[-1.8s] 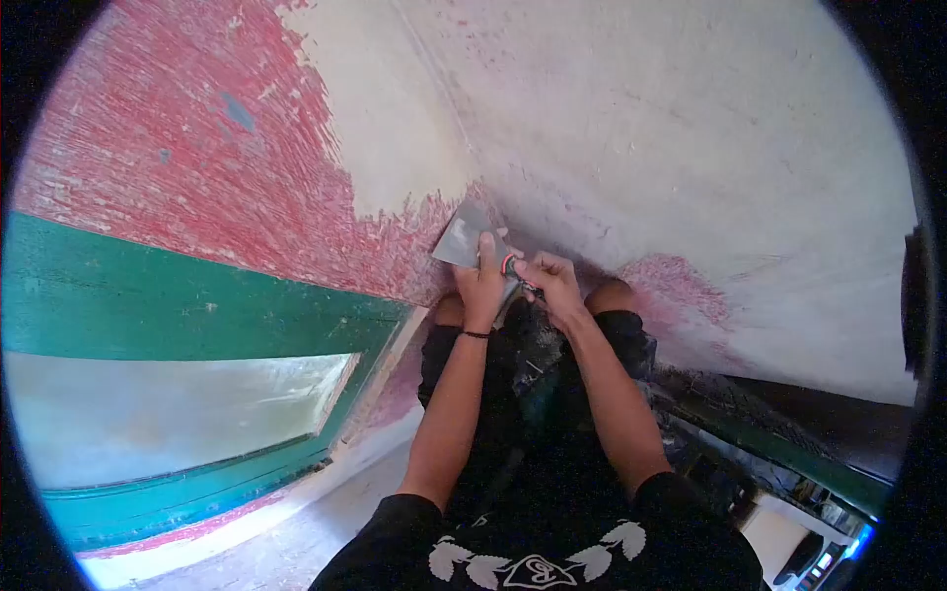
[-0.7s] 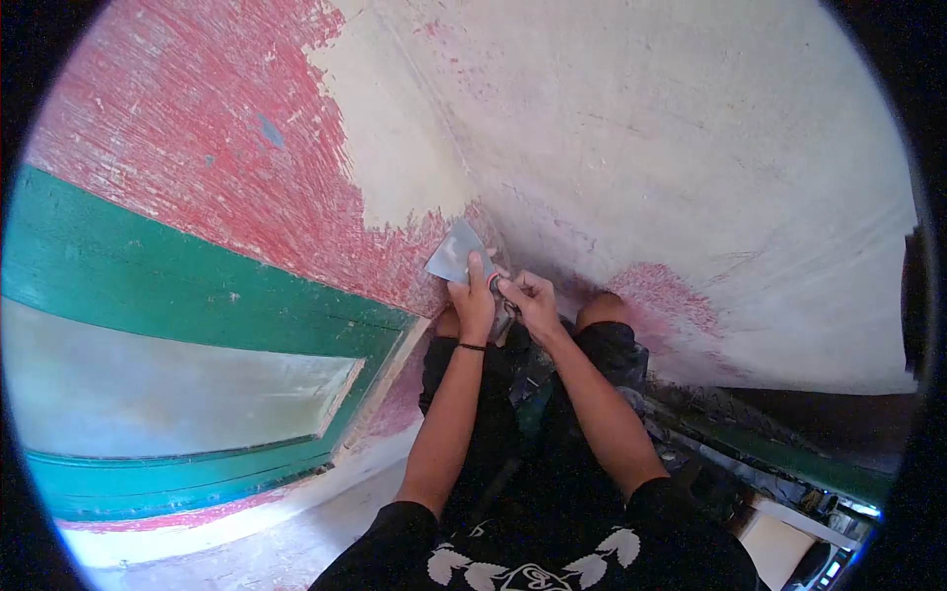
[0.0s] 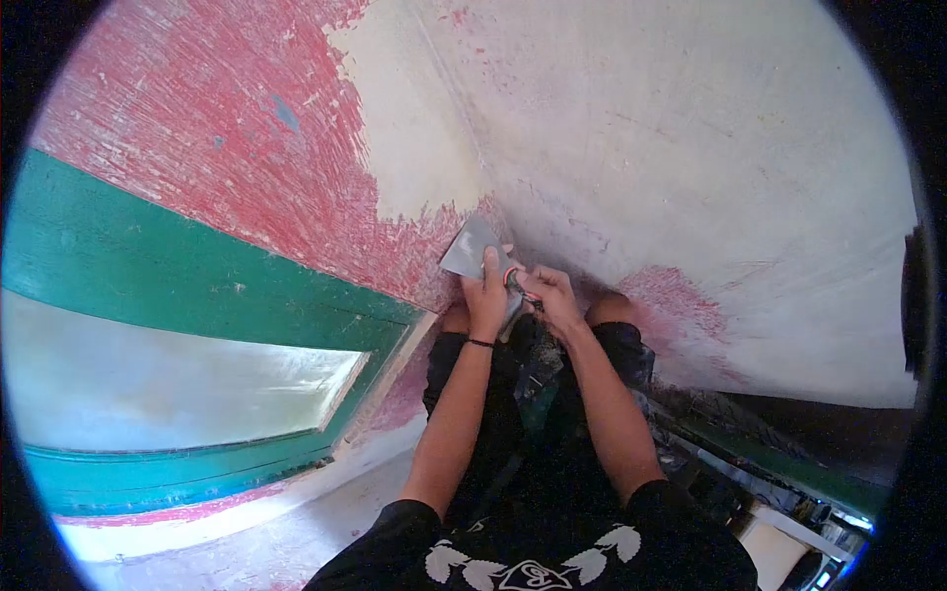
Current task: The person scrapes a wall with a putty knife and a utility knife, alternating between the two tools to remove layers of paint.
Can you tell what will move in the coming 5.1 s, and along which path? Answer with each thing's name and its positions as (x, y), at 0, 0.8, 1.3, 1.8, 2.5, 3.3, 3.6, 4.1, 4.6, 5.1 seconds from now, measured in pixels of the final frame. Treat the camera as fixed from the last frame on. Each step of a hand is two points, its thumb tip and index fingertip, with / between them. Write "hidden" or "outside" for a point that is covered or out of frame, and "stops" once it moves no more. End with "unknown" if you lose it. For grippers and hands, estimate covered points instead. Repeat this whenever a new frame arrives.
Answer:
right hand: (522, 269)/(532, 287) (526, 269)/(535, 289) (525, 273)/(530, 290) (521, 268)/(531, 288) (523, 270)/(529, 289) (521, 274)/(528, 294) (521, 267)/(529, 287) (522, 270)/(532, 291) (514, 292)/(522, 280) (519, 275)/(525, 269)

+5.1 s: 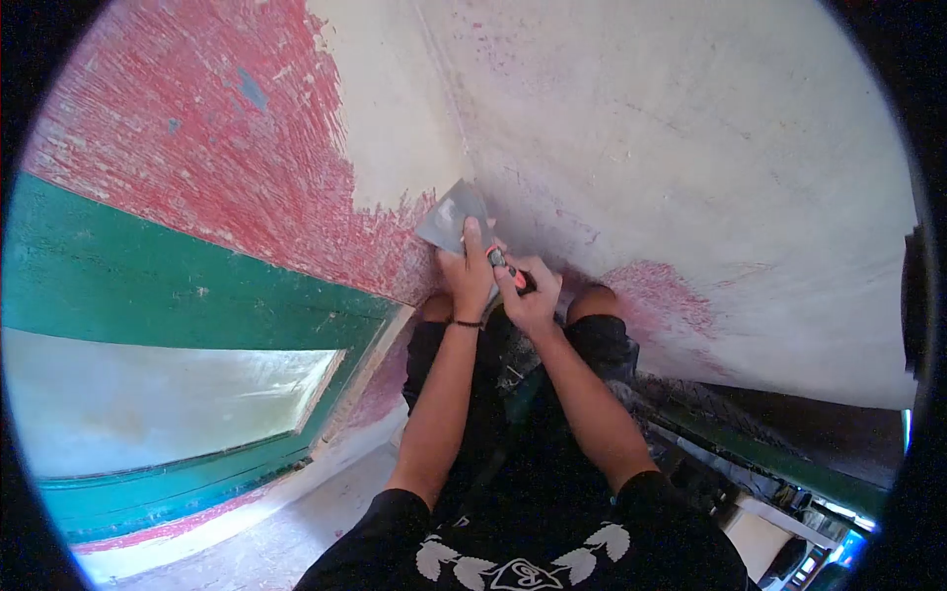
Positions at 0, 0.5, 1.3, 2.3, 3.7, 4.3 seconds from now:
wide putty knife with red and black handle: (463, 226) (455, 245) (458, 240) (462, 234) (460, 230) (459, 240)
left hand: (473, 217)/(487, 221) (464, 233)/(476, 236) (469, 233)/(478, 234) (472, 225)/(483, 228) (471, 230)/(486, 241) (472, 235)/(487, 241)

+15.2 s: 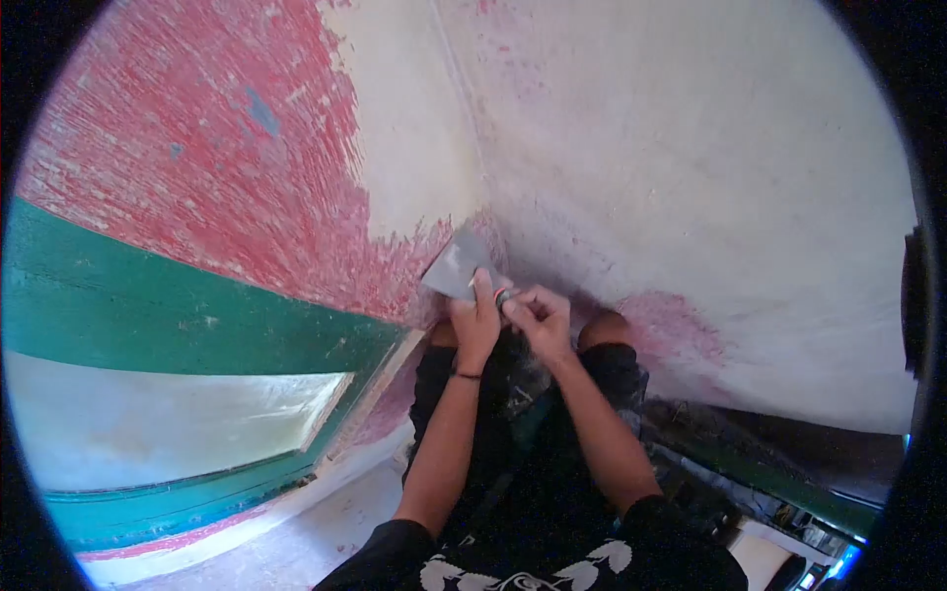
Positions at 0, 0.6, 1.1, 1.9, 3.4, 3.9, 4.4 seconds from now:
wide putty knife with red and black handle: (468, 270) (470, 265) (471, 274) (470, 271) (440, 267) (412, 226) (425, 285)
left hand: (480, 270)/(501, 286) (482, 264)/(502, 279) (482, 270)/(504, 282) (481, 272)/(502, 281) (451, 277)/(461, 290) (423, 238)/(439, 260) (434, 283)/(434, 275)
right hand: (508, 304)/(509, 305) (510, 299)/(510, 300) (512, 303)/(513, 308) (512, 302)/(512, 303) (485, 322)/(481, 291) (467, 290)/(467, 253) (471, 339)/(475, 303)

